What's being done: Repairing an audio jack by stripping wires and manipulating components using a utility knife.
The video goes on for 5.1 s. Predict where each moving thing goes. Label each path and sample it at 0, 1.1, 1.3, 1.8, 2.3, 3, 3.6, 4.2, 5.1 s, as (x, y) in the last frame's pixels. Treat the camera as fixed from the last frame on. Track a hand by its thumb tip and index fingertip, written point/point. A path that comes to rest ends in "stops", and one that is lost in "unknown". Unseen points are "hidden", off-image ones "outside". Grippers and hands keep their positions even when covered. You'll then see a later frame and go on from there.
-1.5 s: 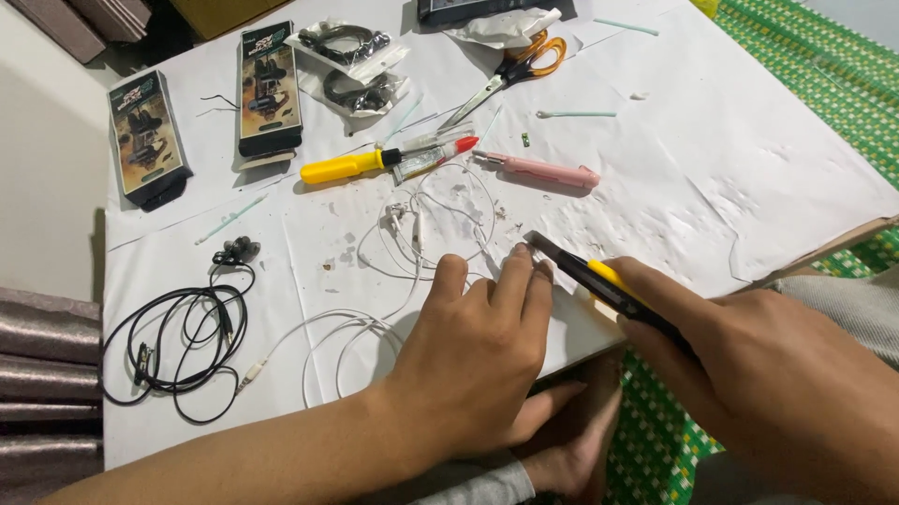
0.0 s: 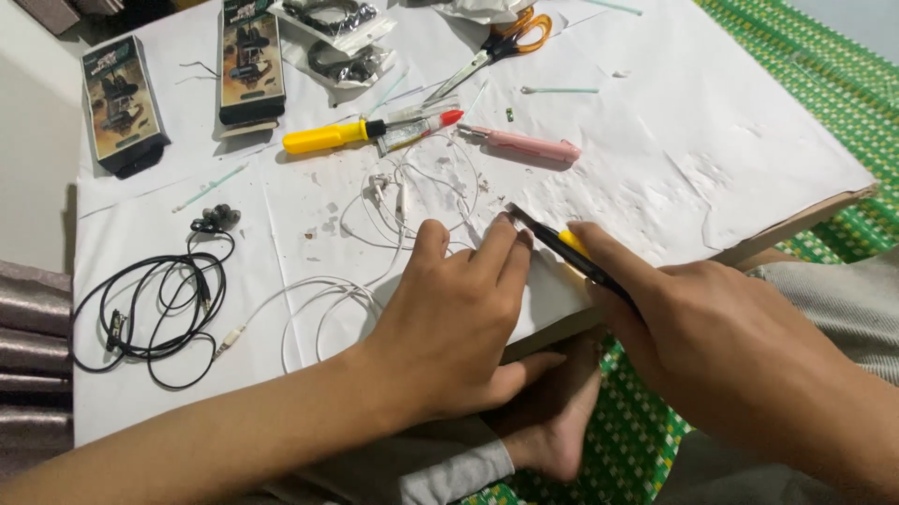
yellow and black utility knife: (573, 252) (581, 251) (596, 255) (575, 251) (566, 237) (560, 236) (582, 251) (565, 240) (582, 245)
left hand: (545, 352)/(510, 252) (531, 354)/(510, 249) (532, 351)/(514, 239) (539, 353)/(516, 248) (539, 350)/(513, 243) (535, 352)/(509, 246) (520, 346)/(518, 240) (534, 355)/(521, 242) (527, 337)/(516, 231)
right hand: (612, 305)/(583, 231) (622, 302)/(585, 229) (633, 297)/(599, 246) (609, 290)/(583, 249) (601, 276)/(578, 230) (610, 298)/(572, 208) (625, 298)/(592, 231) (600, 277)/(580, 235) (629, 287)/(600, 242)

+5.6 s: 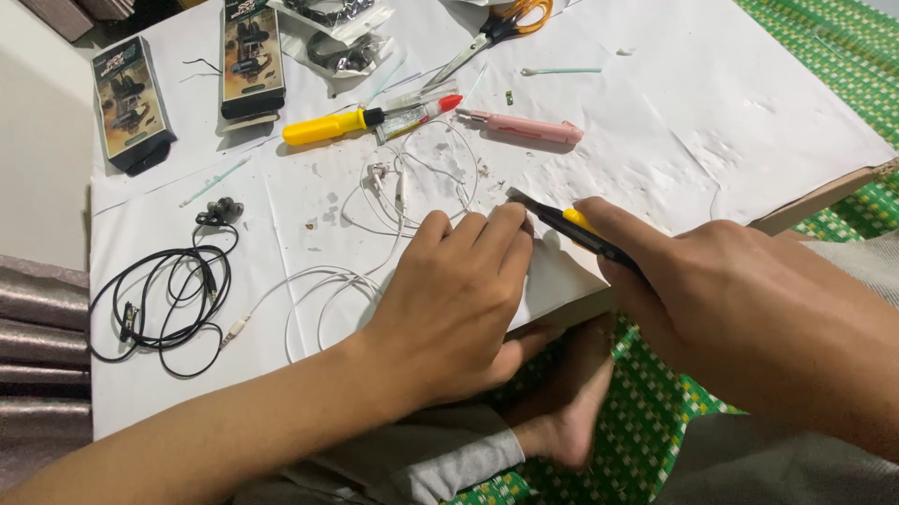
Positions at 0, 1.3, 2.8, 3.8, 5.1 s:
yellow and black utility knife: (577, 230) (570, 217) (597, 236) (585, 220) (578, 209)
white wired earphones: (398, 208) (404, 209) (399, 211) (396, 211) (379, 200)
left hand: (531, 326)/(511, 250) (495, 330)/(511, 221) (528, 344)/(513, 232) (544, 353)/(509, 225) (565, 323)/(508, 224)
right hand: (627, 275)/(602, 218) (615, 259)/(582, 215) (648, 279)/(602, 207) (630, 256)/(599, 208) (628, 247)/(581, 188)

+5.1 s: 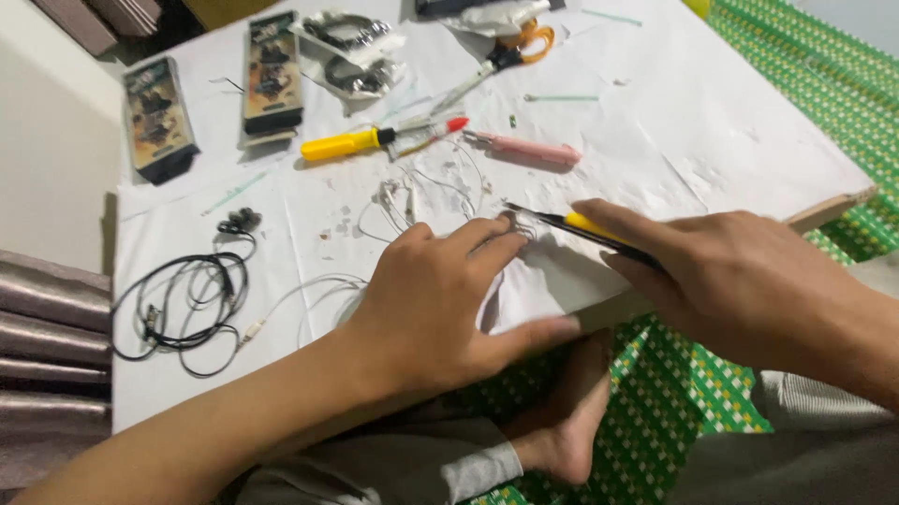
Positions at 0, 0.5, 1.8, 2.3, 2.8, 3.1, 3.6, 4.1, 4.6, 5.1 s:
yellow and black utility knife: (583, 229) (667, 114) (563, 145) (642, 113) (634, 123) (577, 177) (585, 195) (598, 180) stops
white wired earphones: (403, 210) (396, 219) (404, 207) (401, 208) (404, 206) (402, 206) (402, 208) (427, 223) stops
left hand: (569, 329)/(519, 238) (546, 232)/(530, 229) (541, 192)/(532, 223) (550, 209)/(543, 215) (546, 219)/(532, 225) (544, 225)/(532, 224) (550, 212)/(545, 204) (620, 315)/(594, 246) (629, 317)/(603, 242) (636, 337)/(591, 254)
right hand: (629, 265)/(587, 209) (681, 146)/(658, 161) (537, 254)/(519, 180) (577, 191)/(610, 168) (596, 201)/(607, 179) (588, 254)/(602, 234) (596, 243)/(606, 235) (598, 226)/(632, 227) (603, 227)/(619, 231) (602, 223)/(635, 233)

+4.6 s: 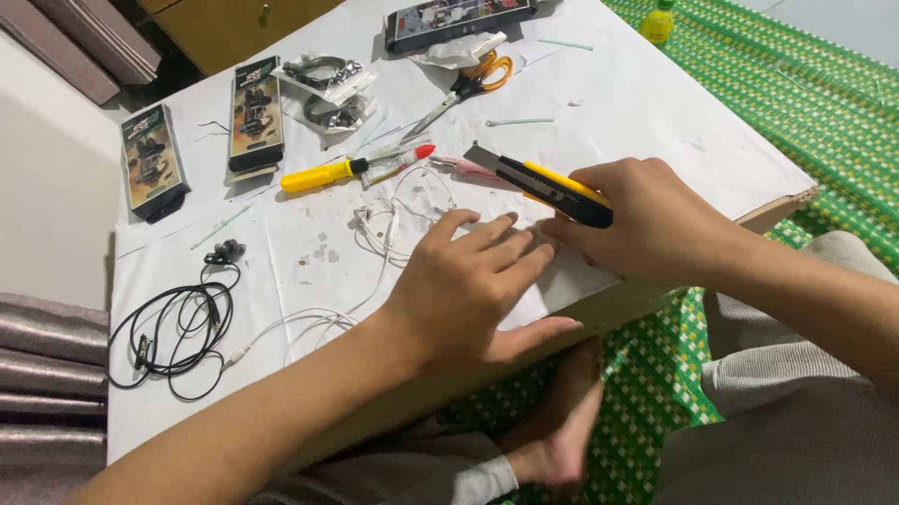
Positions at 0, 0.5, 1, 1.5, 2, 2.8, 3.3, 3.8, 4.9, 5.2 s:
yellow and black utility knife: (548, 187) (549, 186) (553, 180) (554, 181) (547, 186) (554, 180) (677, 229) (635, 260) (627, 283) (603, 262)
left hand: (575, 319)/(547, 248) (575, 338)/(536, 260) (558, 338)/(538, 260) (558, 329)/(542, 236) (538, 330)/(541, 238) (546, 358)/(541, 254) (549, 360)/(544, 250) (553, 365)/(548, 251) (571, 326)/(548, 231) (574, 322)/(550, 236)
right hand: (556, 233)/(574, 235) (556, 228)/(590, 236) (562, 222)/(588, 223) (561, 228)/(576, 228) (558, 230)/(569, 237) (557, 222)/(568, 212) (695, 261)/(700, 257) (660, 299)/(688, 295) (646, 334)/(614, 229) (643, 330)/(623, 227)

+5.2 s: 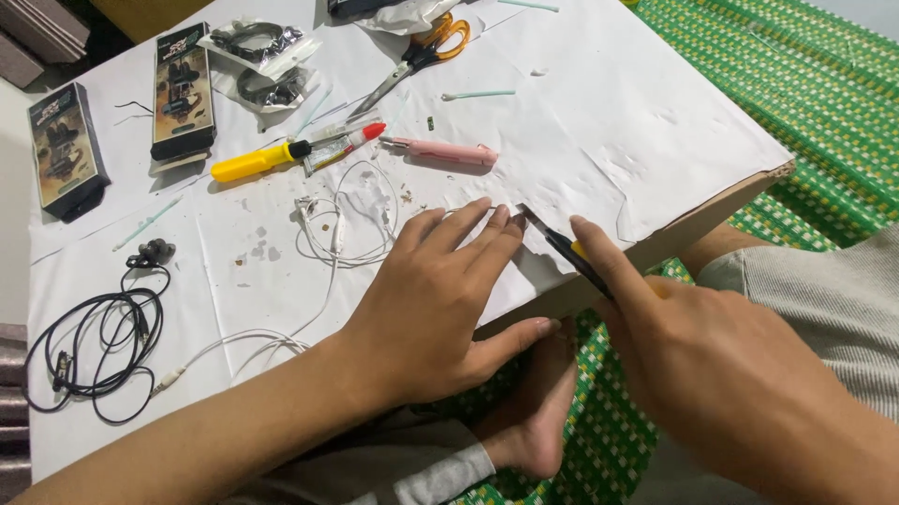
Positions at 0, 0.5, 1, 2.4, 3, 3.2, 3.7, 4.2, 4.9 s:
yellow and black utility knife: (575, 255) (566, 249) (561, 246) (556, 233) (575, 261) (570, 273) (571, 267) (569, 258) (566, 259)
left hand: (544, 325)/(516, 231) (547, 318)/(518, 233) (534, 329)/(513, 240) (529, 346)/(512, 230) (531, 350)/(506, 235) (530, 353)/(508, 229) (530, 347)/(510, 238) (524, 363)/(510, 239) (527, 354)/(509, 234)
right hand: (617, 328)/(596, 217) (608, 318)/(586, 214) (626, 316)/(580, 216) (600, 298)/(581, 235) (612, 335)/(612, 246) (598, 345)/(605, 244) (600, 340)/(592, 255) (610, 323)/(587, 248) (628, 341)/(595, 227)

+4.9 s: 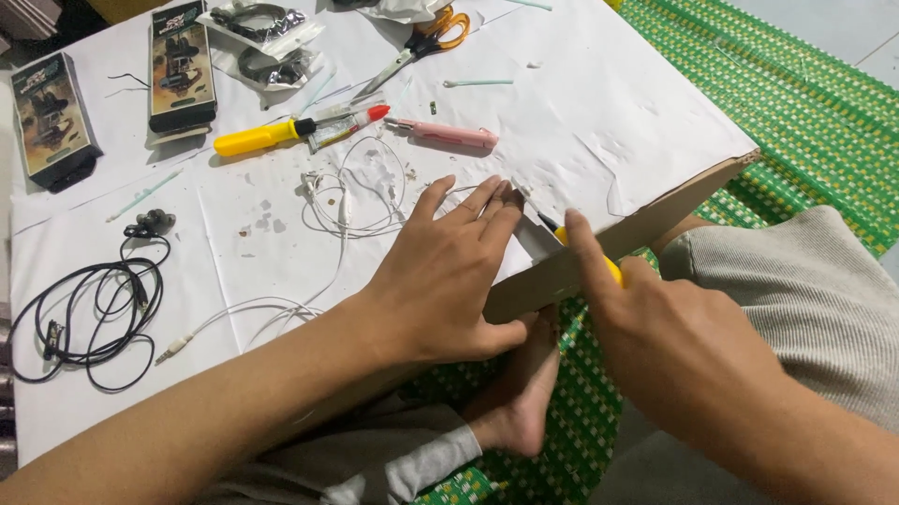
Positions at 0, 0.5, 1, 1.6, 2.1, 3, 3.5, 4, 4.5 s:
yellow and black utility knife: (562, 234) (575, 241) (577, 250) (557, 223) (557, 232) (572, 251) (565, 240) (574, 255) (566, 241)
left hand: (524, 323)/(510, 210) (528, 322)/(510, 206) (530, 324)/(514, 205) (524, 332)/(512, 202) (523, 323)/(512, 208) (526, 322)/(512, 201) (531, 327)/(511, 218) (530, 333)/(504, 231) (529, 330)/(515, 205)
right hand: (617, 309)/(589, 204) (602, 308)/(594, 233) (603, 310)/(590, 238) (583, 278)/(579, 201) (599, 297)/(572, 191) (593, 320)/(593, 238) (595, 303)/(581, 219) (613, 318)/(578, 200) (587, 313)/(593, 220)

